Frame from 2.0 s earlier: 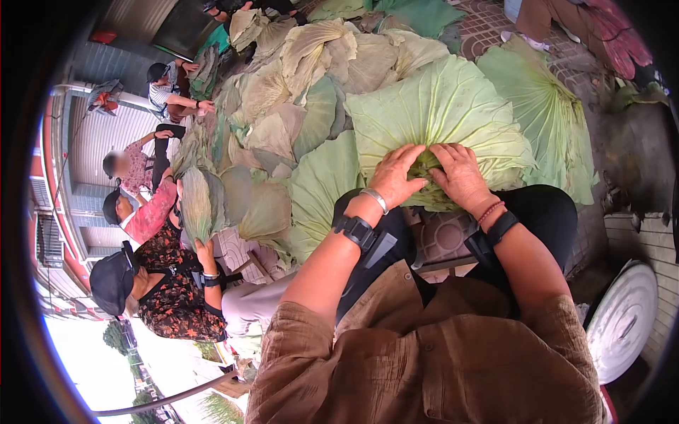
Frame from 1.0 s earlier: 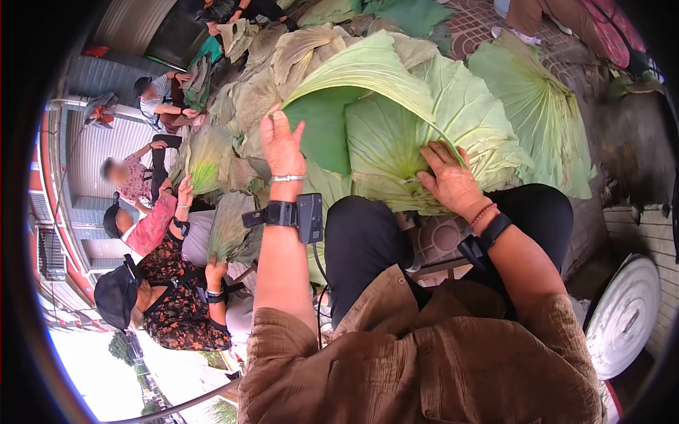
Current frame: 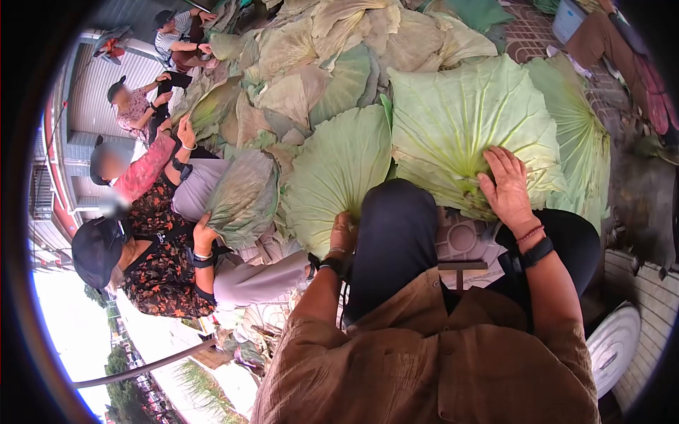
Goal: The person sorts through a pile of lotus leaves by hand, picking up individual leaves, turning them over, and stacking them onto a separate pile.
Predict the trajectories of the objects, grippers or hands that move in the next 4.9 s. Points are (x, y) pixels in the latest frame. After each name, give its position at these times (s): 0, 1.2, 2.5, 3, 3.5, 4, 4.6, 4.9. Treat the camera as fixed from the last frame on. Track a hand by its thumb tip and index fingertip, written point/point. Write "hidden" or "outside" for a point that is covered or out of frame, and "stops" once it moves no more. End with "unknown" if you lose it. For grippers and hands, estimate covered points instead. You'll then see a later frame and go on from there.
pale green lotus leaf: (337, 172) (364, 163) hidden hidden hidden hidden hidden hidden
pale green lotus leaf: (473, 120) (493, 108) (342, 164) (343, 168) (353, 162) stops
green lotus leaf with a tan edge: hidden hidden (481, 114) (481, 114) (481, 114) (497, 109) (326, 5) outside
left hand: (358, 222)/(351, 212) (464, 145)/(463, 132) (349, 207)/(344, 200) (354, 220)/(350, 209) (445, 170)/(448, 146) (481, 164)/(486, 145) (249, 6)/(243, 12) (242, 111)/(235, 94)
right hand: (483, 177)/(489, 152) (488, 171)/(497, 140) (488, 175)/(497, 148) (488, 175)/(496, 147) (493, 183)/(500, 153) (513, 168)/(520, 151) (491, 180)/(497, 161) (492, 181)/(496, 161)

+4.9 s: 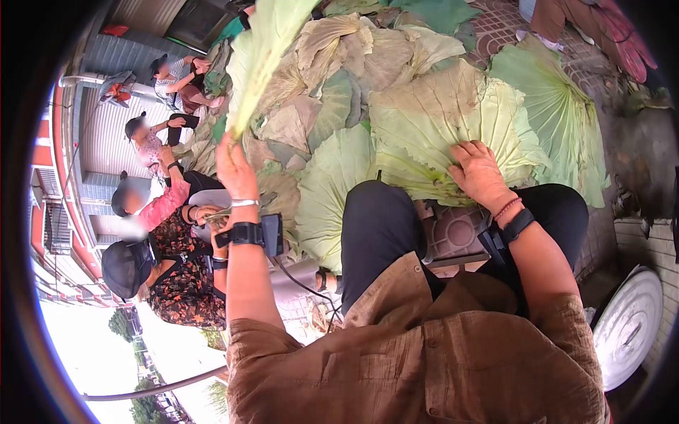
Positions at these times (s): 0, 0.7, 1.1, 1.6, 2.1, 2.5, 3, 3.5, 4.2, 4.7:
green lotus leaf with a tan edge: (265, 48) (338, 178) (338, 166) (338, 166) hidden hidden hidden hidden hidden hidden
green lotus leaf with a large brown patch: (446, 119) (446, 119) (446, 119) (449, 120) (414, 71) (271, 108) (333, 187) (331, 179) stops
pale green lotus leaf: hidden hidden hidden hidden (455, 130) (455, 130) (455, 130) (455, 130) (454, 102) (247, 132)
left hand: (234, 143)/(228, 131) (340, 222)/(340, 213) (386, 166)/(387, 143) (468, 185)/(469, 157) (351, 91)/(362, 96) (207, 144)/(214, 140) (352, 222)/(348, 210) (353, 165)/(353, 150) (402, 121)/(400, 126) (202, 146)/(204, 140)
right hand: (453, 168)/(454, 149) (455, 164)/(455, 145) (481, 153)/(471, 134) (495, 143)/(489, 117) (491, 144)/(486, 119) unknown

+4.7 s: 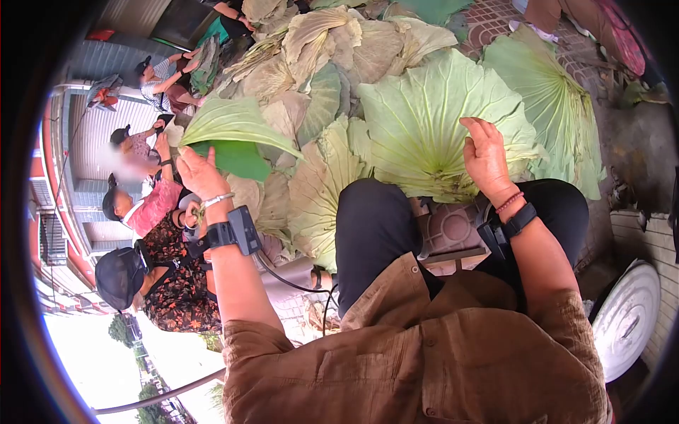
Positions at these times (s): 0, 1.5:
pale green lotus leaf: (233, 132) (327, 181)
left hand: (186, 150)/(188, 144) (342, 232)/(336, 218)

